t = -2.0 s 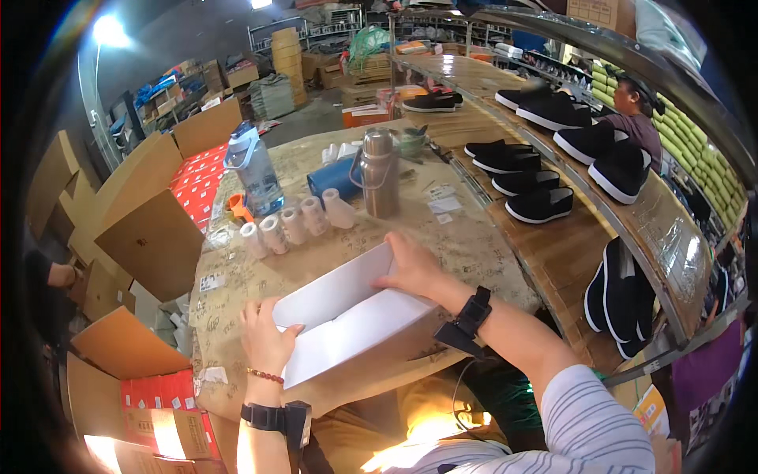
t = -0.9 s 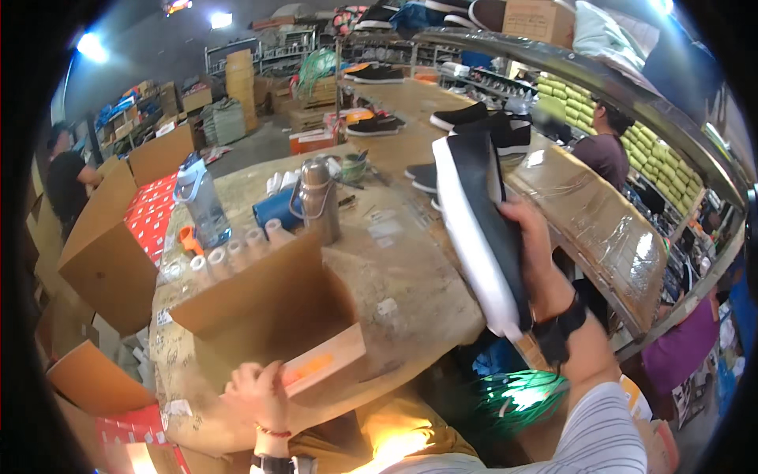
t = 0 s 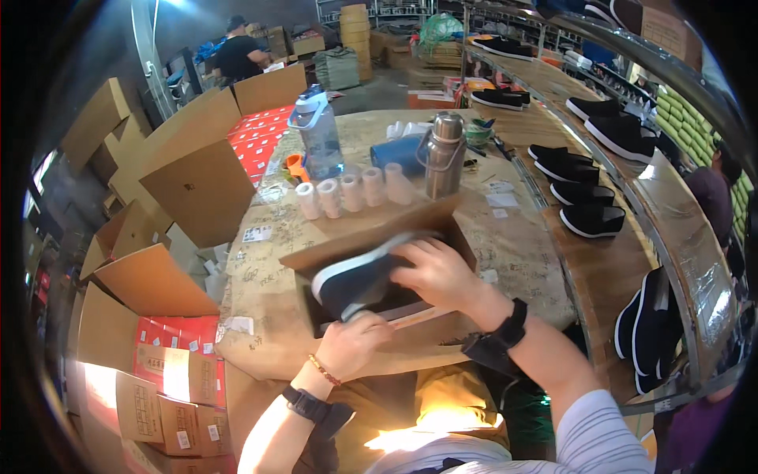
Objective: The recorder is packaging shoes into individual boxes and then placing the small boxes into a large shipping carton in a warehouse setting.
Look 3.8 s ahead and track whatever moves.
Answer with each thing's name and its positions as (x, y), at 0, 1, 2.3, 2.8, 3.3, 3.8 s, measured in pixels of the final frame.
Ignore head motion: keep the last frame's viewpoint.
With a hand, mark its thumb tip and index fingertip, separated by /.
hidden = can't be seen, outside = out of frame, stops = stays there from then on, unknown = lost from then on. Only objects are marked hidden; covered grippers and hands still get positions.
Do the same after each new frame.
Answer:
orange and white shoe box: (379, 284) (387, 290) (307, 445) hidden hidden outside
left hand: (372, 335)/(381, 326) (317, 317)/(319, 298) outside unknown
right hand: (410, 281)/(403, 273) (454, 271)/(441, 240) (381, 428)/(346, 405) outside outside outside

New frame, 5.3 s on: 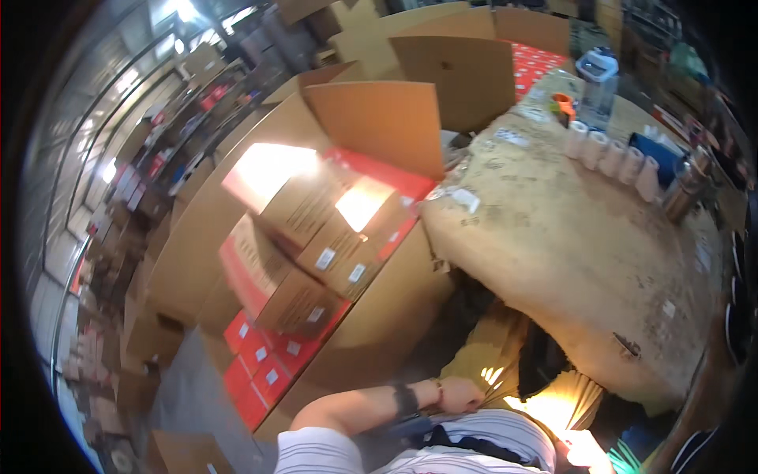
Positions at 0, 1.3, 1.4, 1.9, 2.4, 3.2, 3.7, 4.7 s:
orange and white shoe box: hidden hidden outside hidden hidden outside hidden (639, 340)
left hand: (473, 410)/(471, 408) (553, 409)/(566, 407) (556, 409)/(568, 407) (555, 416)/(570, 412) (552, 415)/(569, 413) (551, 417)/(563, 418) (561, 423)/(572, 422) (545, 321)/(551, 310)
right hand: (567, 432)/(564, 437) outside unknown

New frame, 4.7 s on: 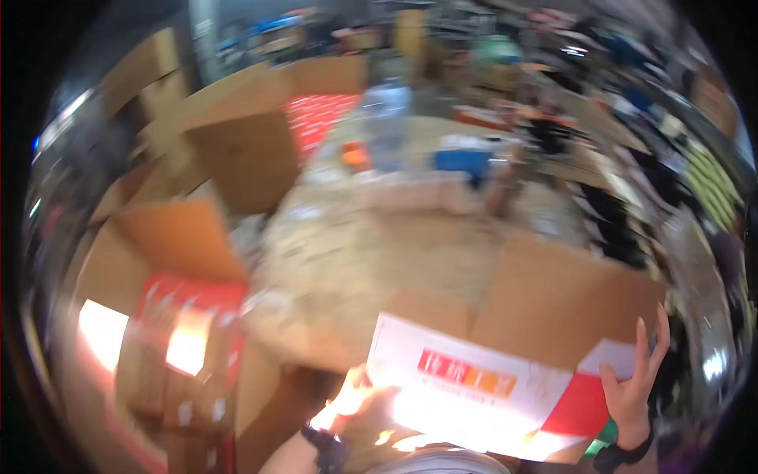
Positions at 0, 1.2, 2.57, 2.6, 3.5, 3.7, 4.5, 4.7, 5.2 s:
orange and white shoe box: (509, 361) (443, 275) (436, 284) (444, 283) (437, 268) (446, 269) (468, 279) (413, 283) (443, 261)
black slip-on shoe: (654, 160) (654, 160) (654, 160) (654, 160) (613, 162) (631, 216) (571, 329) (508, 274) (458, 273)
black slip-on shoe: (665, 190) (665, 190) (665, 190) (665, 190) (641, 188) (617, 221) (512, 288) (494, 294) (452, 309)
left hand: (402, 389)/(404, 373) (387, 257)/(370, 224) (366, 275)/(362, 246) (364, 277)/(363, 254) (428, 302)/(415, 266) (427, 293)/(429, 266) (459, 310)/(481, 282) (435, 316)/(444, 298) (388, 273)/(377, 240)
right hand: (613, 365)/(635, 321) (461, 287)/(455, 279) (510, 248)/(510, 233) (517, 241)/(517, 227) (636, 156)/(636, 169) (639, 210)/(635, 208) (554, 340)/(554, 330) (537, 284)/(539, 272) (497, 271)/(496, 257)

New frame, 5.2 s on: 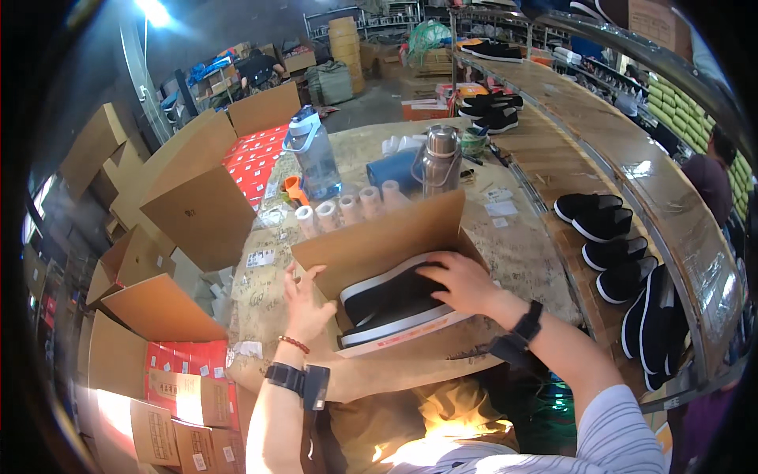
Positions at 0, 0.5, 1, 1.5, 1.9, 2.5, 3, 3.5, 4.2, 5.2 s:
orange and white shoe box: (388, 278) (410, 298) (402, 298) (418, 341) outside hidden outside hidden hidden hidden
left hand: (338, 303)/(319, 276) (325, 319)/(320, 307) (376, 348)/(371, 283) (361, 384)/(341, 357) outside unknown
right hand: (439, 278)/(434, 265) (473, 258)/(476, 237) (453, 313)/(424, 269) (505, 294)/(480, 292) outside/(327, 453) outside outside outside (500, 444)/(498, 436) outside

